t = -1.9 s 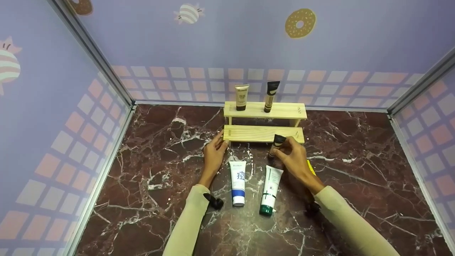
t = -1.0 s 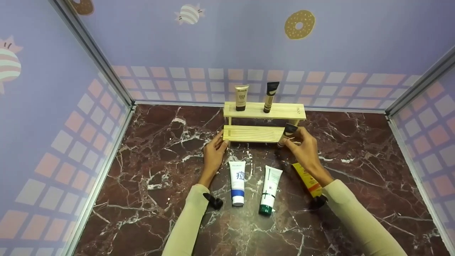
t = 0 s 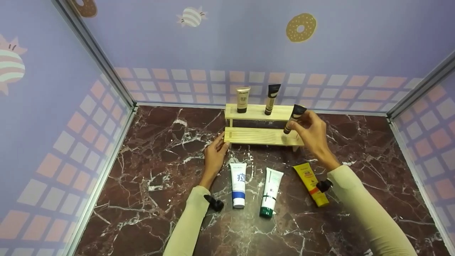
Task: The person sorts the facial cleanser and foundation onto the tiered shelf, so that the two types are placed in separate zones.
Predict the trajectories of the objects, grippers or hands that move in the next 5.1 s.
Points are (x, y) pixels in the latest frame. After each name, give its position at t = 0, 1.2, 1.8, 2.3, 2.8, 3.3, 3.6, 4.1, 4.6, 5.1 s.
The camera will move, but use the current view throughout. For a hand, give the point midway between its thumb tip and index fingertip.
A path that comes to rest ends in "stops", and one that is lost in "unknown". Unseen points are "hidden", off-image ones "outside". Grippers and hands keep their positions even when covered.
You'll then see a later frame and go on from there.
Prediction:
black and gold foundation tube: (294, 119) (295, 98) stops
right hand: (290, 117) (292, 96) (291, 96) (292, 98) (296, 112) (298, 129) (301, 138) (310, 147) (310, 157) (308, 166)

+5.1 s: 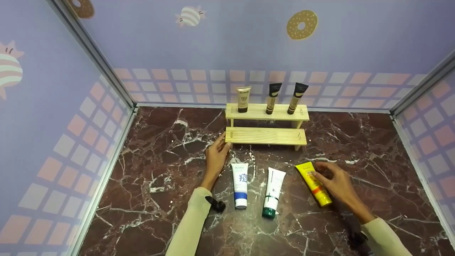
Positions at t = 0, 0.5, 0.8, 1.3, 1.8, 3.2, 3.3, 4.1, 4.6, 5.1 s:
yellow cleanser tube: (314, 183) (314, 184) (313, 184) (312, 184) (311, 183) (309, 169) (308, 168) (300, 157) (293, 149) (281, 143)
right hand: (311, 165) (309, 170) (307, 170) (306, 171) (306, 172) (305, 159) (304, 158) (298, 149) (290, 143) (278, 136)

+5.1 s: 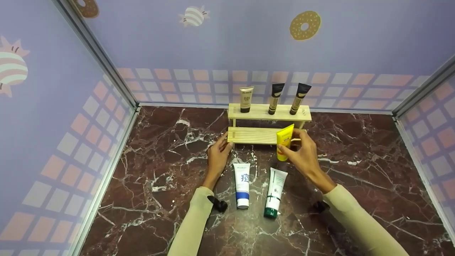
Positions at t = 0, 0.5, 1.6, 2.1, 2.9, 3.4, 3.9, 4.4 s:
yellow cleanser tube: (284, 143) (274, 137) (255, 126) (251, 125) (245, 124) stops
right hand: (281, 136) (271, 130) (253, 120) (249, 119) (242, 118) (254, 126) (276, 144) (278, 158)

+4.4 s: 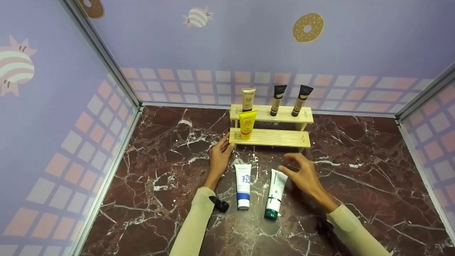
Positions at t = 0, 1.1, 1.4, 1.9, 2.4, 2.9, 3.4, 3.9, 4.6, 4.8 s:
white cleanser tube with green cap: (275, 194) (275, 194) (275, 194) (277, 194) (278, 190) (279, 181) (282, 175) (285, 171) (284, 167) (284, 164)
right hand: (279, 160) (277, 174) (277, 176) (278, 176) (282, 174) (284, 167) (287, 161) (288, 158) (286, 154) (286, 153)

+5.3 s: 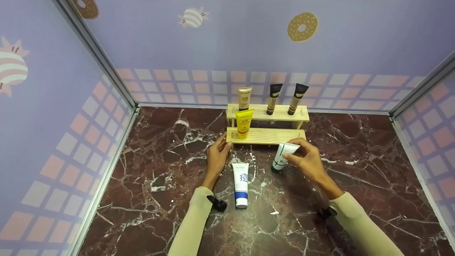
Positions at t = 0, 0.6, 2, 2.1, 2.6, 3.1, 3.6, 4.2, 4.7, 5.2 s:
white cleanser tube with green cap: (283, 156) (283, 148) (281, 135) (282, 134) (280, 130) (277, 127) (276, 123) stops
right hand: (282, 148) (283, 140) (280, 127) (280, 127) (278, 121) (275, 118) (274, 115) (272, 115) (273, 114) (280, 118)

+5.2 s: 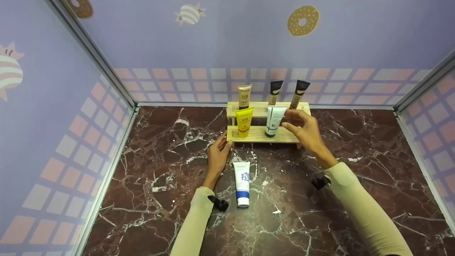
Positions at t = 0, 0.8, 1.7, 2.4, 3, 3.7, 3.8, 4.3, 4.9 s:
right hand: (281, 116) (284, 131) (277, 145) (266, 155) (256, 163) (249, 169) (248, 169) (247, 165) (244, 164)

